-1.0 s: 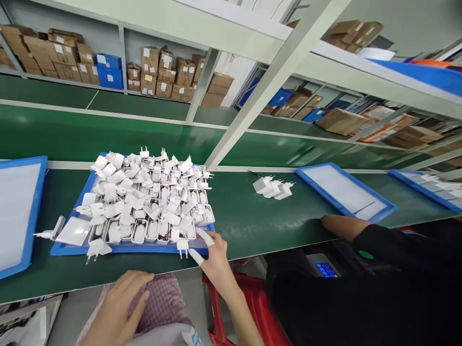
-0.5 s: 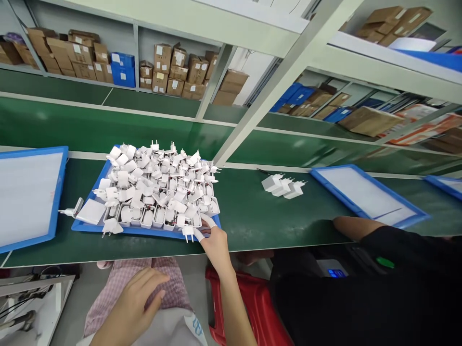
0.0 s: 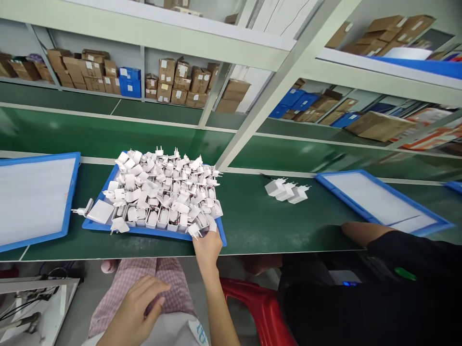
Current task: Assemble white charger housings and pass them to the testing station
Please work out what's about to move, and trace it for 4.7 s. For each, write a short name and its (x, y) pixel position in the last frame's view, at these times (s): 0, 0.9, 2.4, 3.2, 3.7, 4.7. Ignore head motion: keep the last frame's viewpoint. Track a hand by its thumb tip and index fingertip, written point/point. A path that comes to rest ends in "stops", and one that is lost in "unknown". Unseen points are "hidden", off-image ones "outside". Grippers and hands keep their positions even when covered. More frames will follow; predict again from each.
white charger housing with wired plug cap: (202, 223) (158, 288) (161, 294) (165, 276) (163, 275) (163, 267)
left hand: (162, 296)/(171, 293) (165, 294)/(167, 261) (168, 297)/(167, 259) (162, 271)/(164, 245) (162, 276)/(164, 249) (161, 275)/(166, 262)
right hand: (194, 224)/(204, 217) (171, 280)/(168, 265) (165, 283)/(168, 263) (169, 262)/(168, 250) (170, 260)/(168, 251) (166, 269)/(162, 252)

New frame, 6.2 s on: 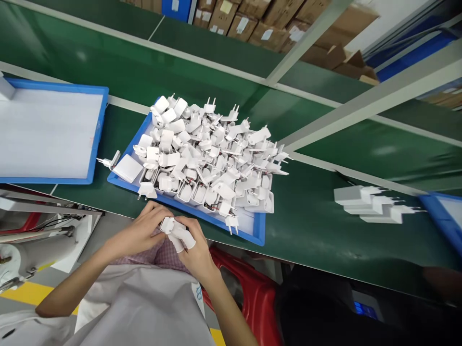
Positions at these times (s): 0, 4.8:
white charger housing with wired plug cap: (170, 227) (202, 243)
right hand: (175, 230)/(173, 220) (225, 235)/(207, 235)

